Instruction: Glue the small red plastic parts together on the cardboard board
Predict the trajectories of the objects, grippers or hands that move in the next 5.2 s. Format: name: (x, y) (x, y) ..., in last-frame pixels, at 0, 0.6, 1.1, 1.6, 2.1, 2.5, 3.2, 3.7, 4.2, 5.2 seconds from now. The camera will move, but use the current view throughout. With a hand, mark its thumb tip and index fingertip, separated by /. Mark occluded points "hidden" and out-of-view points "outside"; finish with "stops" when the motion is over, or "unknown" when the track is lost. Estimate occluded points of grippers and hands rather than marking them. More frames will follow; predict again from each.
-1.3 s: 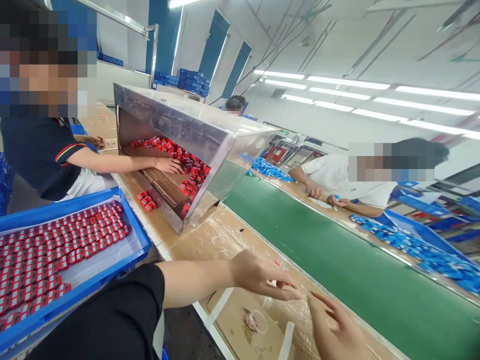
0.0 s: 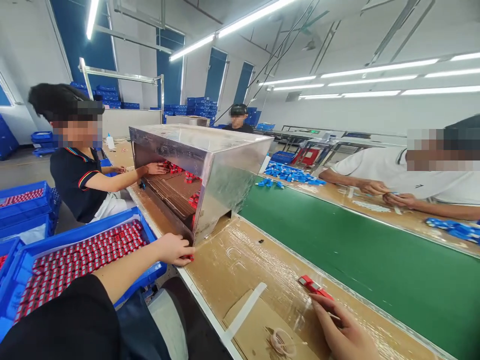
red plastic toy body: (187, 257) (262, 243) (296, 265) (303, 284) (305, 292) (306, 294) (304, 292) (302, 288) (300, 277) (300, 279)
thin wooden glue stick: hidden hidden (291, 329) (289, 327) (335, 312) (334, 302) (326, 301) (327, 300) (317, 329) hidden
left hand: (189, 262)/(190, 253) (269, 235)/(271, 242) (305, 276)/(311, 263) (303, 294)/(315, 287) (301, 300)/(312, 294) (301, 301)/(311, 296) (300, 299)/(310, 294) (301, 296)/(311, 290) (303, 287)/(309, 282) (302, 287)/(310, 280)
right hand: (311, 302)/(310, 298) (319, 298)/(311, 294) (293, 329)/(322, 356) (294, 333)/(322, 359) (360, 318)/(366, 351) (352, 307)/(347, 329) (342, 307)/(347, 334) (344, 308)/(352, 337) (322, 323)/(357, 357) (324, 302)/(325, 295)

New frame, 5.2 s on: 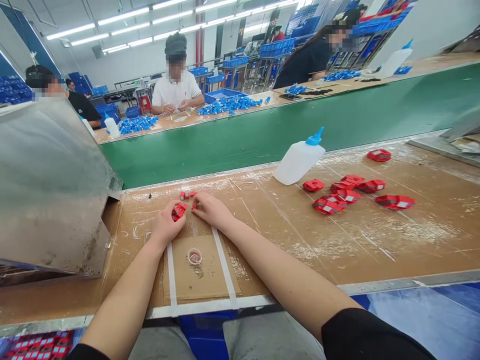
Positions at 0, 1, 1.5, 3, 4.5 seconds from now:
red plastic toy body: (179, 211) (177, 214) (180, 213) (188, 213) (230, 210)
red plastic toy body: hidden hidden hidden (175, 222) (172, 212)
left hand: (182, 215)/(182, 205) (185, 216)/(182, 207) (185, 216)/(182, 211) (192, 221)/(190, 203) (187, 217)/(182, 203)
right hand: (195, 209)/(192, 205) (187, 212)/(190, 211) (184, 215)/(187, 214) (188, 216)/(182, 208) (227, 212)/(224, 204)

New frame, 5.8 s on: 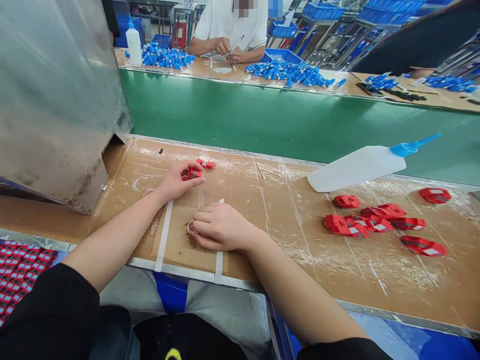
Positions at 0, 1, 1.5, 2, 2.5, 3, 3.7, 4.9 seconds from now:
red plastic toy body: (191, 174) (197, 181) (198, 182) (197, 182) (198, 182) (198, 181) (192, 173) (187, 173)
thin wooden glue stick: hidden (206, 219) (213, 181) (210, 181) (210, 180) (209, 182) (200, 222) hidden
small red part with silver square: (202, 163) (202, 163) (202, 163) (202, 163) (202, 163) (202, 163) (202, 163) (218, 172)
left hand: (206, 181)/(203, 169) (207, 196)/(205, 178) (208, 197)/(201, 179) (208, 196)/(201, 179) (207, 196)/(200, 178) (207, 196)/(200, 178) (204, 186)/(198, 169) (201, 181)/(195, 163)
right hand: (192, 234)/(199, 234) (209, 207)/(227, 218) (218, 178)/(214, 191) (217, 178)/(215, 191) (217, 178)/(221, 194) (216, 179)/(214, 193) (202, 218)/(220, 226) (214, 174)/(214, 168)

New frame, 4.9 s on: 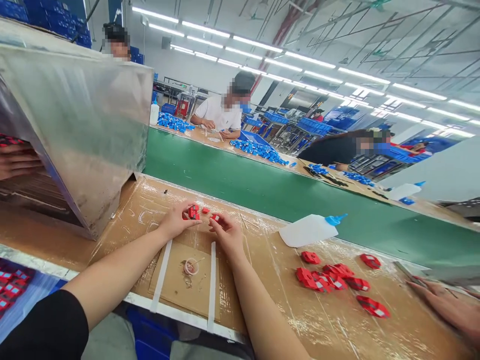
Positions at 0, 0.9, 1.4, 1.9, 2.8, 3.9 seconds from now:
red plastic toy body: (193, 213) (196, 224) (198, 229) (200, 227) (197, 222) (197, 222)
small red part with silver square: (215, 217) (202, 224) (202, 229) (205, 226) (201, 222) (202, 221)
left hand: (202, 222)/(198, 206) (203, 237)/(203, 221) (201, 238)/(207, 223) (206, 238)/(205, 220) (203, 235)/(201, 218) (204, 233)/(204, 218)
right hand: (212, 217)/(212, 212) (206, 229)/(202, 223) (205, 230)/(198, 216) (208, 224)/(202, 214) (206, 225)/(203, 222) (206, 225)/(203, 221)

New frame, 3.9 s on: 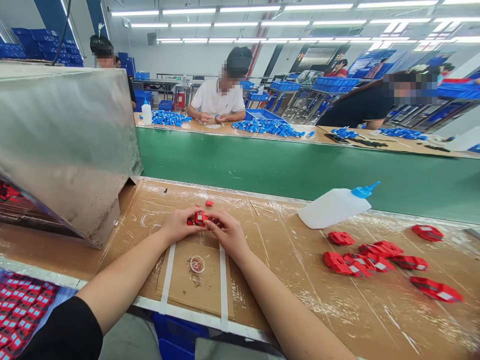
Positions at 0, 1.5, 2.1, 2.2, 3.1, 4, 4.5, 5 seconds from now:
red plastic toy body: (197, 219) (202, 217) (203, 215) (203, 215) (205, 216) (207, 209) (208, 206) (203, 211)
small red part with silver square: (202, 218) (207, 214) (207, 213) (207, 212) (207, 215) (211, 208) (211, 205) (205, 208)
left hand: (206, 229)/(205, 213) (206, 212)/(206, 217) (210, 226)/(205, 214) (210, 226)/(205, 214) (209, 226)/(208, 208) (209, 217)/(206, 208) (212, 214)/(202, 203) (201, 206)/(207, 209)
right hand: (207, 221)/(204, 217) (207, 218)/(201, 208) (212, 215)/(205, 208) (212, 215)/(205, 208) (213, 214)/(207, 206) (211, 217)/(205, 204) (209, 215)/(203, 200) unknown

